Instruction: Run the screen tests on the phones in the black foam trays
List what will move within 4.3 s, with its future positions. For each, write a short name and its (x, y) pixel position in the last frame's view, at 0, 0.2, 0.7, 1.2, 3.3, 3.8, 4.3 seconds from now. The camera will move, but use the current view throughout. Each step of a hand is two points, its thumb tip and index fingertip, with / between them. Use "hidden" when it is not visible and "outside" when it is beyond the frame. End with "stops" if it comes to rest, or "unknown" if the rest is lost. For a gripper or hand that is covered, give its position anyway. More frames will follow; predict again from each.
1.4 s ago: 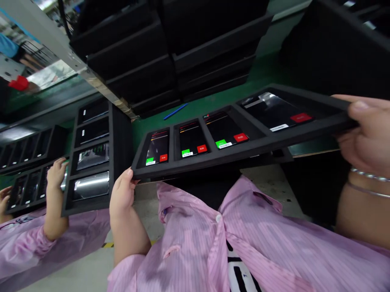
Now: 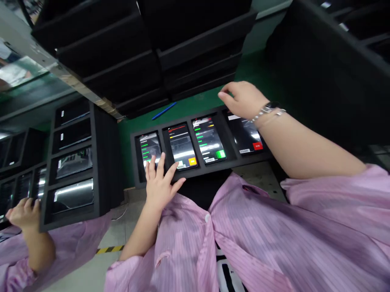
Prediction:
black foam tray with four phones: (198, 143) (198, 143) (198, 143) (198, 143) (198, 143) (210, 133) (210, 135)
left hand: (183, 178)/(178, 163) (183, 178)/(172, 159) (183, 176)/(174, 161) (185, 176)/(181, 164) (109, 222)/(123, 194) (129, 192)/(115, 173) (143, 174)/(137, 160)
right hand: (220, 97)/(221, 100) (216, 98)/(221, 104) (224, 163)/(218, 149) (215, 168)/(210, 157) unknown

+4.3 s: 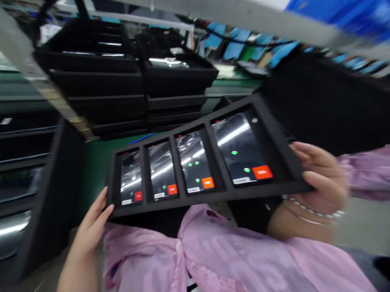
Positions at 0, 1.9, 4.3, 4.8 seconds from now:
black foam tray with four phones: (186, 165) (177, 172) hidden (290, 119)
left hand: (118, 200)/(110, 185) (112, 205)/(103, 196) (143, 166)/(117, 132) (166, 187)/(158, 172)
right hand: (303, 173)/(300, 147) (225, 170)/(226, 165) unknown

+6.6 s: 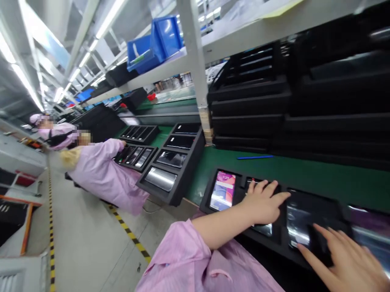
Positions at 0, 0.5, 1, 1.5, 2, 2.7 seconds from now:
left hand: (279, 209)/(289, 194) (269, 188)/(285, 179) (253, 212)/(252, 195) (252, 226)/(252, 207) (254, 227)/(254, 208) (276, 175)/(285, 165)

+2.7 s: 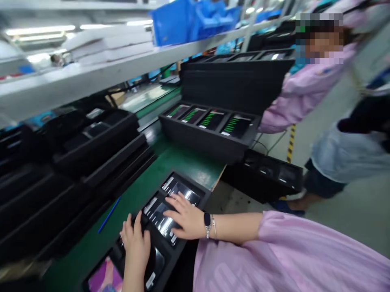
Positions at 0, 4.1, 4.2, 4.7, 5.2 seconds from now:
right hand: (173, 230)/(164, 212) (178, 230)/(170, 217) (181, 235)/(173, 221) (184, 239)/(178, 225) (183, 236)/(176, 224)

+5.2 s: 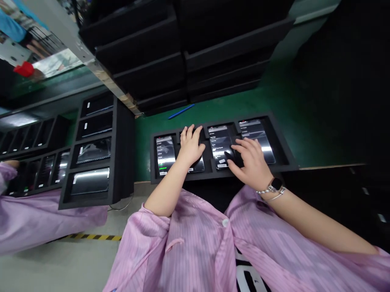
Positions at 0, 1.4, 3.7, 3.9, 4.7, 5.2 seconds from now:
left hand: (200, 145)/(200, 128) (200, 146)/(193, 126) unknown

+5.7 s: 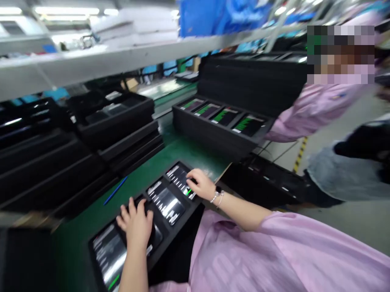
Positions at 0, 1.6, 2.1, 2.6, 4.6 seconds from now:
black smartphone: (145, 228) hidden hidden hidden (147, 237)
right hand: (188, 180)/(187, 179) (195, 167)/(198, 168) outside (332, 154)/(332, 173) (158, 258)/(151, 221)

